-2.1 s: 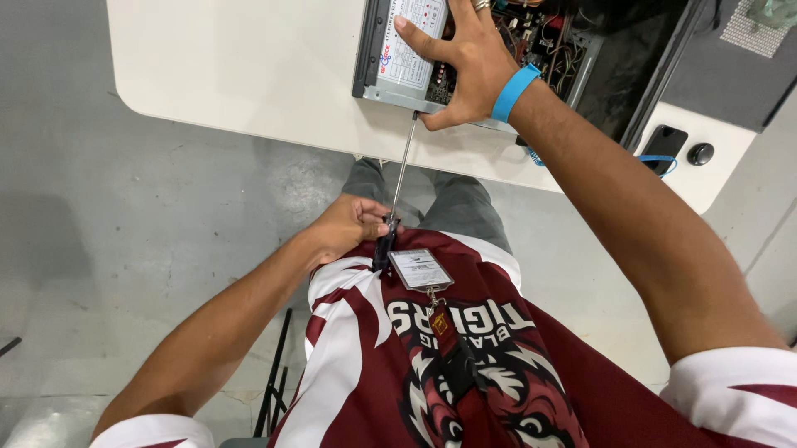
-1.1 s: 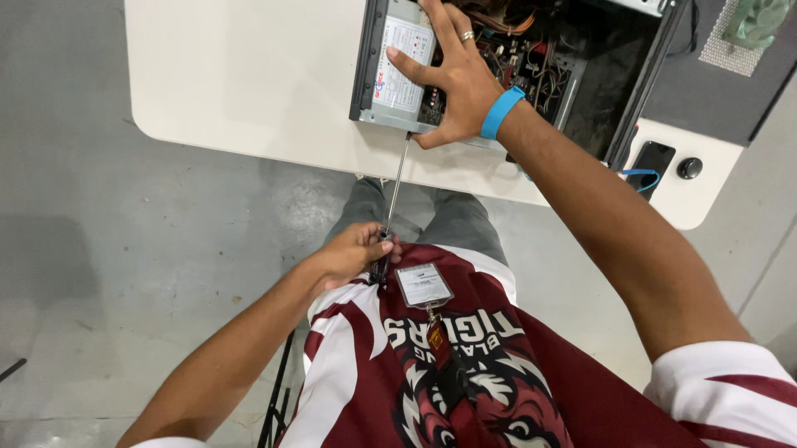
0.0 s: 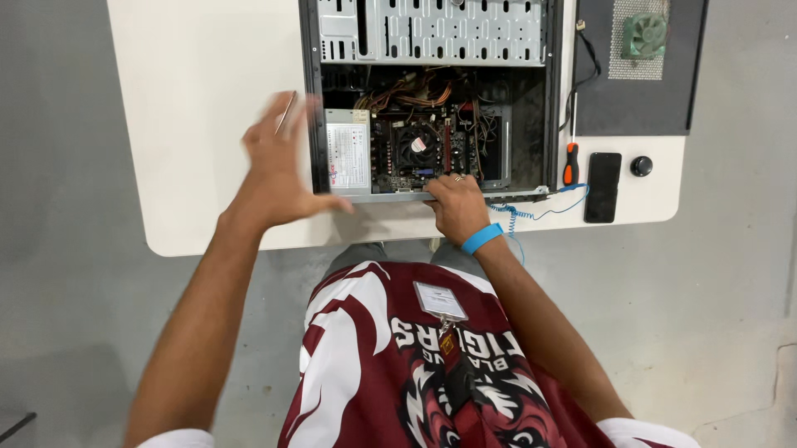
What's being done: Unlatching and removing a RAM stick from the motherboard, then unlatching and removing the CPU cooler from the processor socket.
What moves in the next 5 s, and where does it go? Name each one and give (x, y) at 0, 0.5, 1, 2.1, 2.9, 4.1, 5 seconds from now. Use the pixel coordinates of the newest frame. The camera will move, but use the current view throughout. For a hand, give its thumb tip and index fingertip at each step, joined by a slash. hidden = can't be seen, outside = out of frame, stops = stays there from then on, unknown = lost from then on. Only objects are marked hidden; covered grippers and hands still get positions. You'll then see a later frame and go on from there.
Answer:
power cable with wide white connector: (423, 95) (423, 95) (423, 95) (430, 98) (424, 98) (387, 151) (377, 135)
bundle of multicolored power leads: (386, 95) (386, 95) (386, 95) (386, 95) (386, 95) (386, 95) (403, 80)
left hand: (349, 210)/(312, 110) (337, 223)/(387, 139) (349, 218)/(392, 138) (438, 134)/(435, 104) (446, 127)/(437, 113) (374, 149)/(390, 141) (374, 138)/(392, 129)
right hand: (427, 208)/(433, 204) (431, 208)/(434, 203) (430, 210)/(430, 202) (484, 218)/(489, 196) (465, 193)/(467, 175) (405, 172)/(407, 147) (394, 153)/(403, 97)

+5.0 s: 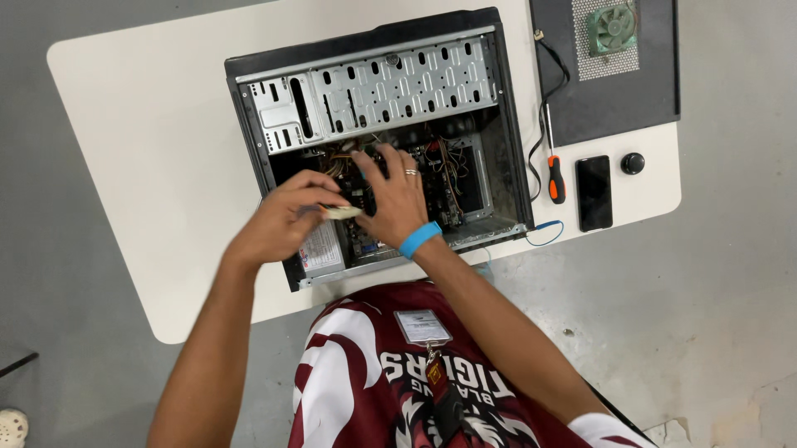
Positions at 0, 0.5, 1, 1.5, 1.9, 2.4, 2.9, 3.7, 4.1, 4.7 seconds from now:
power cable with wide white connector: (336, 212) (378, 249) (318, 186) (335, 151) (387, 235) (400, 148) (298, 119) (369, 139) (296, 110) (403, 153)
bundle of multicolored power leads: (349, 157) (355, 164) (349, 196) (352, 195) (332, 174) (309, 200) (338, 163) stops
left hand: (331, 222)/(346, 210) (379, 253)/(385, 253) (318, 200)/(326, 184) (332, 169)/(336, 156) (376, 242)/(391, 244) (395, 155)/(400, 152) (297, 136)/(299, 132) (358, 153)/(360, 141) (294, 128)/(296, 122) (396, 162)/(399, 160)
right hand: (362, 215)/(357, 163) (391, 187)/(392, 170) (363, 215)/(360, 197) (342, 228)/(359, 208) (332, 165)/(330, 166) (270, 291)/(290, 261) (352, 200)/(342, 175) (371, 178)/(389, 169) (360, 186)/(360, 181) (361, 261)/(354, 257)

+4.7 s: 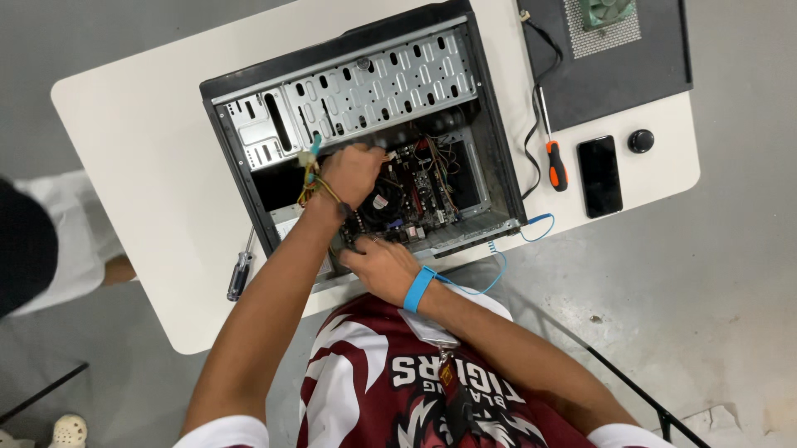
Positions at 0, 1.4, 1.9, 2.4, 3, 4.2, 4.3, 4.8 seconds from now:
bundle of multicolored power leads: (314, 178) (314, 178) (314, 178) (314, 178) (314, 178) (314, 188) (310, 190) (298, 188)
left hand: (381, 166)/(385, 164) (371, 166)/(374, 154) (387, 163)/(398, 153) (407, 162)/(426, 151) (399, 202)/(418, 179) (310, 187)/(308, 190) (292, 188)/(292, 182) (276, 178)/(275, 181)
right hand: (351, 269)/(344, 265) (352, 269)/(347, 268) (354, 274)/(347, 270) (353, 273)/(346, 269) (355, 267)/(354, 267) (375, 247)/(370, 208) (374, 249)/(366, 212) (365, 261)/(354, 234)

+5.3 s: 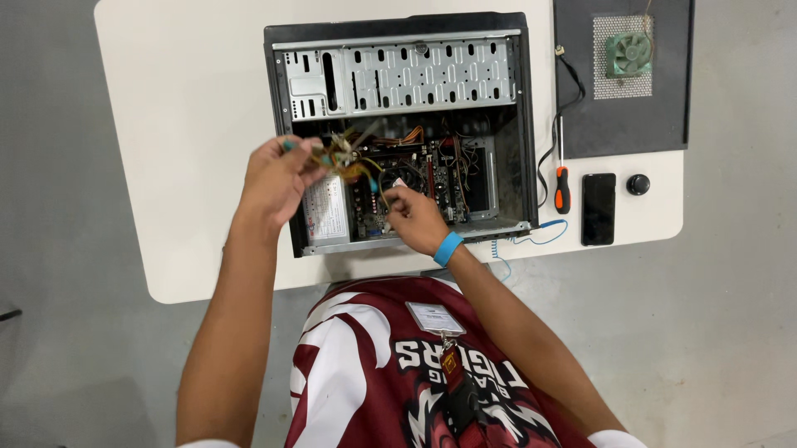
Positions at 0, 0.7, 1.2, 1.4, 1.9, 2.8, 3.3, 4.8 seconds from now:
bundle of multicolored power leads: (339, 157) (346, 181) (348, 160) (340, 155) (344, 150) (341, 148) (339, 149) (364, 144)
left hand: (308, 150)/(307, 144) (343, 208)/(335, 187) (403, 226)/(396, 212) (338, 215)/(332, 204) (307, 232)/(296, 208) stops
right hand: (396, 221)/(384, 205) (385, 211)/(389, 183) (365, 161)/(368, 149) (347, 150)/(354, 138) (346, 143)/(353, 130) (341, 138)/(350, 132) (336, 138)/(345, 141) (402, 137)/(408, 127)

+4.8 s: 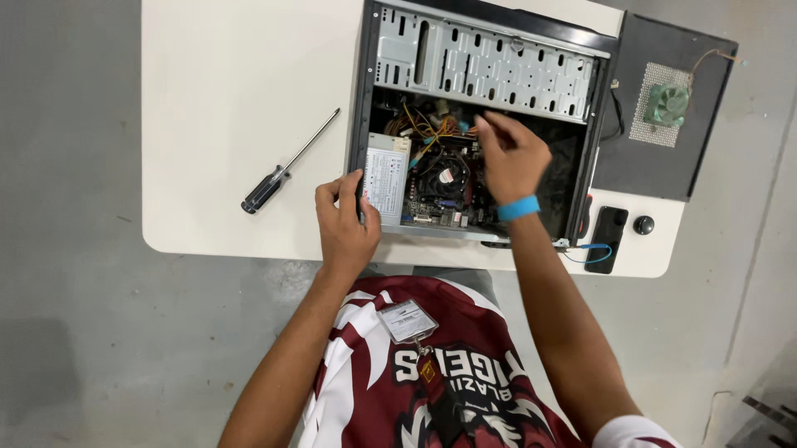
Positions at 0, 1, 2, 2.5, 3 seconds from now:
black SATA data cable: (616, 129) (616, 129) (561, 236) (483, 232) (470, 220)
left hand: (363, 206)/(359, 177) (484, 186)/(492, 159) (476, 171)/(487, 161) (487, 162)/(489, 169) (430, 203)/(409, 166)
right hand: (481, 129)/(488, 121) (647, 186)/(652, 189) (591, 262)/(589, 251) (463, 172)/(454, 158) (421, 115)/(422, 109)

